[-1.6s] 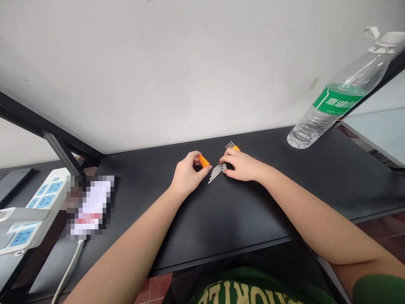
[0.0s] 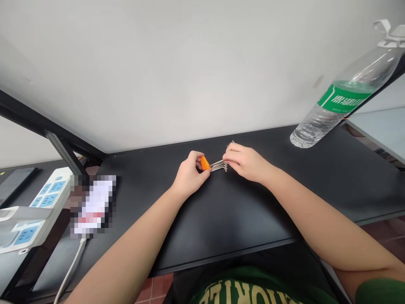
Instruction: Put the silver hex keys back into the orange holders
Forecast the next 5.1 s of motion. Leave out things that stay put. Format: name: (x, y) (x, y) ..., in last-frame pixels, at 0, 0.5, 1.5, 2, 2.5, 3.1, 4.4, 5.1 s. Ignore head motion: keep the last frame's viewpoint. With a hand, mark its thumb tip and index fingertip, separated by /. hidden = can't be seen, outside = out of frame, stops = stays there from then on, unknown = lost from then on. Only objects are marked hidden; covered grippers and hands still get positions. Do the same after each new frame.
large silver hex key: (218, 169) (217, 170) (215, 171) (217, 174) (216, 169) (211, 168) stops
right hand: (228, 159)/(226, 167) (221, 168)/(216, 171) (223, 172)/(224, 172) (229, 175)/(228, 178) (224, 166)/(222, 172) (227, 167)/(221, 173) (221, 168)/(221, 171) (229, 172)/(228, 174)

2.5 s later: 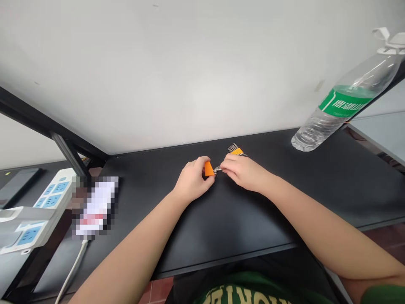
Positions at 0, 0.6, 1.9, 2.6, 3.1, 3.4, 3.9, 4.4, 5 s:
large silver hex key: (218, 171) (213, 170) (210, 169) (211, 171) (213, 171) (213, 171) (213, 172) stops
silver hex key: hidden hidden hidden (222, 174) (217, 164) (216, 165) stops

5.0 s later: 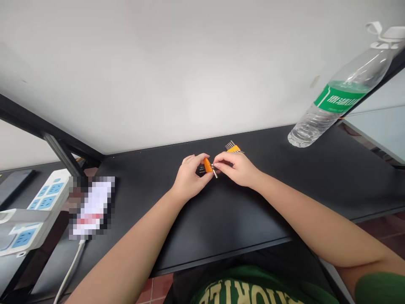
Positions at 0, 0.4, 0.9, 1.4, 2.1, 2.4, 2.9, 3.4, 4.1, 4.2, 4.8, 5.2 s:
left hand: (210, 171)/(211, 160) (213, 172)/(211, 161) (212, 172)/(211, 161) (210, 171)/(209, 160) (207, 168)/(205, 153) (207, 167)/(204, 152) (208, 167)/(205, 153) (208, 168)/(206, 153) (209, 169)/(207, 154) (209, 169)/(208, 155) (212, 174)/(213, 161) (215, 174)/(215, 162)
right hand: (216, 165)/(214, 168) (212, 175)/(213, 171) (213, 166)/(214, 169) (215, 174)/(217, 177) (226, 167)/(225, 167) (226, 167)/(225, 169) (224, 166)/(224, 169) (223, 166)/(224, 169) (228, 171)/(228, 174) (225, 164)/(224, 168) (221, 167)/(218, 174) (216, 165)/(216, 167)

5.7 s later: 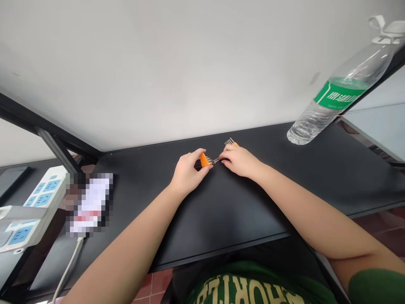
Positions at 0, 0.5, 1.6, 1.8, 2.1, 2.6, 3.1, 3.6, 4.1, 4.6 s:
orange hex key holder: (204, 160) (205, 162) (210, 166) stops
small silver hex key: hidden (224, 165) (213, 162) (215, 164) hidden hidden hidden hidden hidden hidden
left hand: (210, 166)/(207, 152) (210, 167)/(208, 153) (212, 171)/(213, 160) (213, 173)/(215, 162) (213, 171)/(213, 156) (213, 171)/(215, 161) stops
right hand: (224, 159)/(222, 162) (233, 166)/(232, 168) (223, 163)/(217, 170) (222, 164)/(214, 165) (224, 157)/(221, 159) (228, 166)/(229, 168) (225, 162)/(225, 165) stops

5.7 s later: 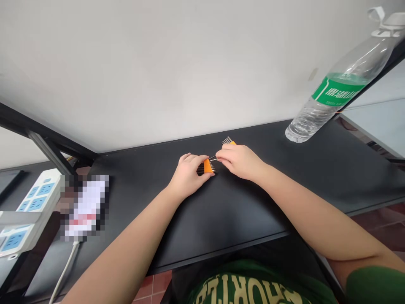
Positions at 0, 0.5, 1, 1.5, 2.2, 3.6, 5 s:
orange hex key holder: (208, 167) (209, 167) (211, 171) (204, 162) (206, 163) (210, 169) (193, 153)
orange hex key holder: (232, 144) (232, 144) (232, 144) (232, 144) (232, 144) (232, 144) (214, 167)
bunch of silver hex keys: (227, 141) (227, 141) (227, 141) (227, 141) (227, 141) (227, 141) (217, 169)
right hand: (220, 158)/(221, 163) (221, 158)/(221, 167) (214, 163)/(211, 167) (218, 159)/(214, 160) (219, 163)/(219, 165) (214, 164)/(214, 161) (223, 170)/(226, 170)

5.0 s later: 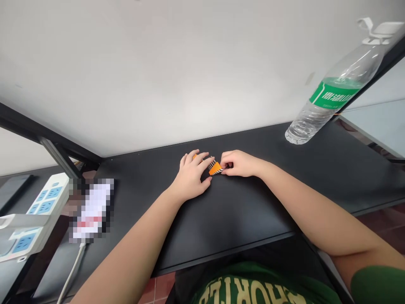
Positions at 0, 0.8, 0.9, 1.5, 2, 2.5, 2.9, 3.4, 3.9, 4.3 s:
orange hex key holder: (215, 169) (214, 175) (214, 174) (212, 172) (208, 170) stops
bunch of silver hex keys: (218, 171) (218, 173) (219, 172) (218, 168) (218, 162) (216, 162) (217, 161) (220, 156) stops
left hand: (207, 176)/(214, 159) (219, 185)/(216, 173) (218, 184)/(215, 173) (217, 181)/(213, 171) (214, 177)/(209, 170) stops
right hand: (224, 172)/(227, 172) (219, 175)/(220, 177) (219, 174)/(220, 176) (216, 174)/(227, 174) (218, 166)/(222, 171) (221, 168)/(214, 163) (223, 164)/(213, 160) (225, 157)/(221, 153) (228, 155)/(224, 156) (229, 157)/(226, 157)

